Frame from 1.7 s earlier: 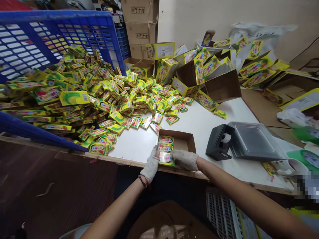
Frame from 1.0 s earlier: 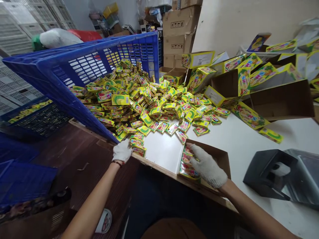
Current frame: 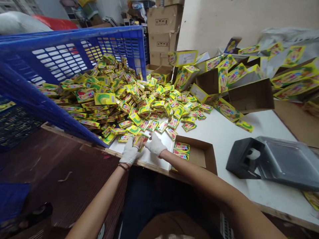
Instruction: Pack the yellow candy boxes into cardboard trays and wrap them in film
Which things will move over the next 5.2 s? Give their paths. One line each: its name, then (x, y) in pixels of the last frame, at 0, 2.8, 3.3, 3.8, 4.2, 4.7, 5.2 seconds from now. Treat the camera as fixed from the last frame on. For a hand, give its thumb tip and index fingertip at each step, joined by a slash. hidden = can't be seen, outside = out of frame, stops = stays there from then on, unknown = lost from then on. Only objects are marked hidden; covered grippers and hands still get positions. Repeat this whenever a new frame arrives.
small stack of yellow candy boxes: (141, 141) (179, 155) stops
stack of yellow candy boxes: hidden (128, 139) (159, 138) (157, 140) (150, 144) (149, 146) (147, 148)
left hand: (141, 140)/(141, 137) (130, 145)/(130, 140) (151, 128)/(152, 131) (148, 140)/(149, 136) (141, 136)/(144, 134) (147, 132)/(144, 131) (138, 127)/(135, 125)
right hand: (144, 144)/(146, 136) (186, 144)/(187, 136) (159, 141)/(160, 136) (160, 140)/(158, 139) (153, 146)/(150, 140) (152, 147)/(149, 139) (151, 151)/(146, 143)

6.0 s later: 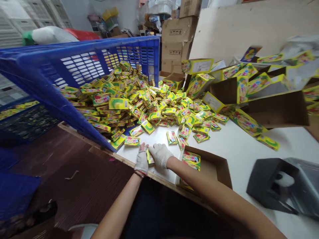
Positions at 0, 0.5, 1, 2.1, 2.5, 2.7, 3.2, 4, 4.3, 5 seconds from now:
stack of yellow candy boxes: (151, 156) (228, 178) (195, 162) (208, 185) (213, 187) (215, 190) (216, 189) (212, 190) (215, 191) (215, 191)
left hand: (139, 144)/(146, 141) (206, 200)/(200, 189) (203, 198)/(201, 189) (191, 170)/(195, 159) (191, 169)/(194, 159) (191, 169)/(195, 160) (190, 168)/(195, 163) (191, 169)/(195, 160) (199, 170)/(210, 162) (196, 170)/(198, 161)
right hand: (154, 162)/(151, 149) (227, 186)/(208, 167) (196, 170)/(190, 154) (211, 191)/(206, 182) (214, 188)/(214, 185) (213, 191)/(215, 188) (213, 190)/(212, 185) (213, 192)/(208, 186) (215, 161)/(210, 159) (225, 177)/(218, 168)

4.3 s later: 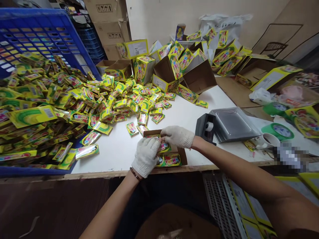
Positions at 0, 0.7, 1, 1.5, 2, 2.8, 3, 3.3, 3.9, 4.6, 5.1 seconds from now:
yellow candy box: (87, 152) (87, 152) (87, 152) (87, 152) (87, 152) (87, 152) (87, 152) (87, 152) (87, 152) (100, 151) (175, 153)
left hand: (154, 151)/(160, 140) (154, 152)/(155, 144) (153, 150)/(151, 137) (159, 145)/(161, 132) (180, 159)/(174, 157) (184, 162)/(176, 157) (183, 162)/(175, 157) (179, 162)/(174, 157) (152, 150)/(157, 143) (100, 156)/(101, 146) (156, 156)/(155, 157)
right hand: (164, 138)/(163, 137) (176, 146)/(172, 141) (171, 150)/(170, 147) (167, 135)/(164, 134) (175, 134)/(173, 130) (168, 140)/(167, 139) (169, 141)/(166, 138) (167, 146)/(164, 141) (159, 145)/(156, 142) (151, 139)/(149, 136) (178, 151)/(179, 149)

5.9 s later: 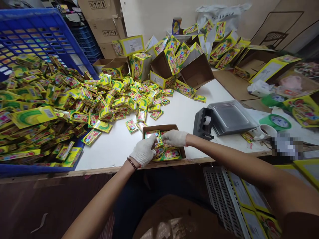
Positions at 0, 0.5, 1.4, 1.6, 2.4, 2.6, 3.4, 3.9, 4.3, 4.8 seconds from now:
yellow candy box: (131, 126) (131, 126) (131, 126) (131, 126) (131, 126) (131, 126) (126, 129) (126, 133) (140, 139) (152, 145)
yellow candy box: (142, 116) (142, 116) (142, 116) (142, 116) (142, 116) (142, 116) (141, 116) (152, 128) (153, 156) (157, 154)
left hand: (153, 149)/(156, 143) (153, 146)/(156, 141) (156, 142)/(160, 134) (163, 138)/(164, 129) (178, 147)/(174, 134) (178, 148)/(174, 136) (134, 127)/(129, 127) (128, 138)/(124, 130) (143, 144)/(137, 132) (150, 143)/(151, 139)
right hand: (165, 144)/(164, 143) (176, 138)/(173, 136) (166, 131)/(164, 131) (168, 124)/(167, 124) (173, 126)/(170, 126) (171, 125)/(169, 126) (141, 114)/(142, 111) (153, 125)/(150, 117) (154, 153)/(155, 152) (160, 146)/(157, 145)

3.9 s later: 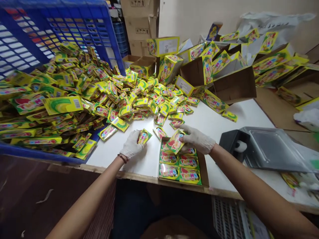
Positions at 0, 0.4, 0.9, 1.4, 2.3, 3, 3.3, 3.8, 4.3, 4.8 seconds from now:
yellow candy box: (144, 138) (160, 150) (171, 160) (170, 158) (170, 158) hidden hidden hidden hidden hidden
yellow candy box: (176, 141) (169, 172) (175, 173) (171, 172) (171, 172) hidden hidden hidden hidden hidden
yellow candy box: (160, 133) (160, 133) (160, 133) (158, 130) (170, 148) hidden hidden hidden hidden hidden
yellow candy box: (108, 132) (108, 132) (108, 132) (108, 132) (111, 134) (179, 145) (181, 140) (168, 146) (167, 147) hidden
yellow candy box: (120, 124) (120, 124) (120, 124) (120, 124) (120, 124) (120, 124) (120, 124) (123, 125) (128, 132) (165, 145)
left hand: (145, 144)/(142, 134) (164, 159)/(159, 142) (172, 160)/(173, 154) (160, 135)/(163, 133) (113, 140)/(111, 135) (171, 150)/(177, 136) (179, 154)/(176, 141) (128, 129)/(119, 120) (133, 136)/(126, 129) (166, 156)/(158, 134)
right hand: (179, 140)/(175, 128) (171, 169)/(172, 168) (180, 164)/(176, 161) (176, 164)/(174, 165) (178, 153)/(175, 153) (179, 146)/(181, 139) (182, 145)/(180, 138) (173, 144)/(172, 143) (172, 150)/(165, 144) (169, 144)/(167, 136)

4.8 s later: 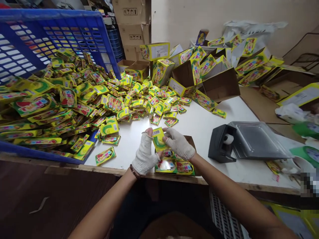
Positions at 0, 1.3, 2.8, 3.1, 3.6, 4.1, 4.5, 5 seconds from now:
yellow candy box: (159, 139) (167, 136) (164, 141) stops
yellow candy box: (106, 156) (106, 156) (142, 148) (171, 153) (188, 159) (179, 167) (182, 169) (182, 169)
yellow candy box: (111, 139) (111, 139) (111, 139) (111, 139) (111, 139) (111, 139) (114, 145) (181, 146)
left hand: (161, 149)/(152, 130) (164, 142)/(161, 126) (147, 150)/(141, 139) (170, 152)/(167, 146) (174, 158)/(175, 149) (174, 173)/(174, 163) (119, 144)/(112, 140) (162, 147)/(153, 133)
right hand: (163, 138)/(161, 131) (171, 136)/(171, 129) (175, 151)/(172, 141) (173, 152)/(169, 142) (189, 155)/(188, 156) (187, 168)/(182, 162) (181, 160)/(177, 156) (181, 148)/(178, 145)

